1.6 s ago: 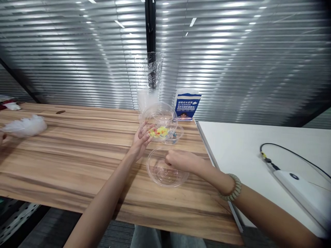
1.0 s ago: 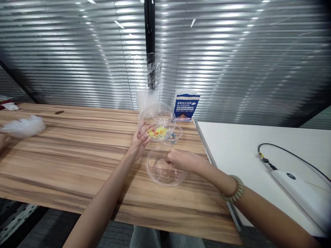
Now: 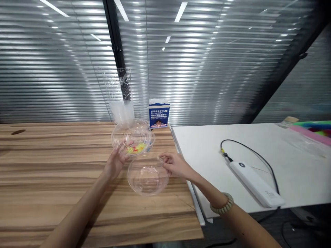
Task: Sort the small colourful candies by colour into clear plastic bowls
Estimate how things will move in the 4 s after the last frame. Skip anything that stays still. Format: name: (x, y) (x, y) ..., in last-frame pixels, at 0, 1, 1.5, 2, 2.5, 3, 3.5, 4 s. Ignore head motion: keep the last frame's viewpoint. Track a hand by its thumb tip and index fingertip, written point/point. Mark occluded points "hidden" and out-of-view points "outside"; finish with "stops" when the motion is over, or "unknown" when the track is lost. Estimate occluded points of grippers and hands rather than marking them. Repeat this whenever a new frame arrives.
clear plastic bowl with yellow and red candies: (131, 138) (156, 132) (160, 134) (162, 136) (164, 136) (164, 137) (162, 136) (165, 137)
clear plastic bowl with pink candies: (149, 175) (175, 160) stops
left hand: (119, 145)/(127, 139) (146, 140)/(149, 136) (150, 143)/(152, 137) (152, 143)/(154, 138) (154, 143)/(155, 138) (154, 144)/(156, 139) (154, 146)/(152, 137) (161, 152)/(153, 138)
right hand: (164, 166)/(157, 159) (177, 146)/(175, 145) (172, 159)/(166, 159) (174, 158)/(167, 158) (174, 158)/(169, 159) (175, 159)/(170, 160) (174, 154)/(171, 155) (187, 134)/(185, 134)

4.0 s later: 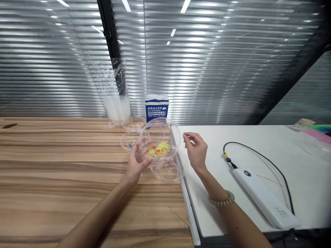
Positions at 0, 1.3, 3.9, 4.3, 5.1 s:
clear plastic bowl with yellow and red candies: (159, 140) (153, 136) (145, 133) (144, 132) (143, 131)
left hand: (152, 157)/(145, 139) (146, 150)/(141, 139) (141, 145)/(134, 138) (139, 144)/(134, 138) (137, 143)/(134, 138)
right hand: (185, 136)/(183, 136) (180, 141)/(176, 139) (164, 152)/(160, 150) (172, 130)/(169, 134) (166, 151)/(166, 154)

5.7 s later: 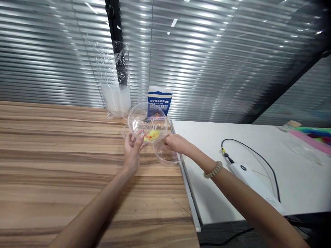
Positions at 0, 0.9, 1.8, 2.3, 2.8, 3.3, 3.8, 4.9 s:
clear plastic bowl with yellow and red candies: (148, 123) (149, 122) (149, 123) (149, 123) (154, 125) (163, 132) (166, 134) (167, 137)
left hand: (142, 134)/(137, 130) (143, 135)/(139, 129) (142, 135)/(140, 129) (142, 135)/(140, 129) (145, 137)/(143, 129) (155, 148)/(151, 127) (156, 148)/(153, 127) (160, 151)/(152, 132)
right hand: (169, 143)/(168, 147) (177, 145)/(174, 151) (173, 149)/(172, 151) (176, 142)/(174, 146) (167, 122)/(163, 120) (185, 131)/(181, 122) (185, 134)/(183, 125) (172, 136)/(171, 142)

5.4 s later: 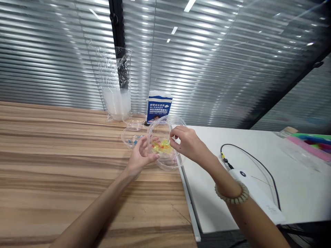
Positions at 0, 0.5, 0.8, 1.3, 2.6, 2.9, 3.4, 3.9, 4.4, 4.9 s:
right hand: (173, 137)/(171, 141) (169, 137)/(169, 136) (171, 136)/(169, 135) (171, 136)/(166, 138) (165, 147)/(163, 148) (175, 142)/(170, 146) (170, 146)/(166, 149) (167, 146)/(163, 145) (169, 141)/(170, 142) (185, 147)/(182, 145)

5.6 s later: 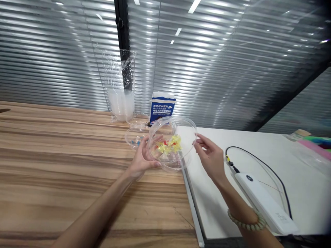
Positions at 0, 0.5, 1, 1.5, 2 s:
right hand: (195, 143)/(194, 135) (173, 154)/(169, 150) (174, 144)/(169, 148) (177, 136)/(173, 141) (178, 141)/(169, 142)

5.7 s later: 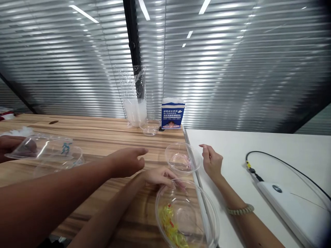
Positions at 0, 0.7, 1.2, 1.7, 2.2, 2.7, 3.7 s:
clear plastic bowl with yellow and red candies: (186, 216) (189, 198) (190, 188) (188, 178) (189, 177) (186, 175) (183, 168)
right hand: (205, 147)/(199, 147) (204, 147)/(197, 147) (201, 147)/(195, 147) (199, 147)/(194, 148) (198, 148)/(193, 149) (198, 148)/(193, 149) (197, 147)/(191, 150)

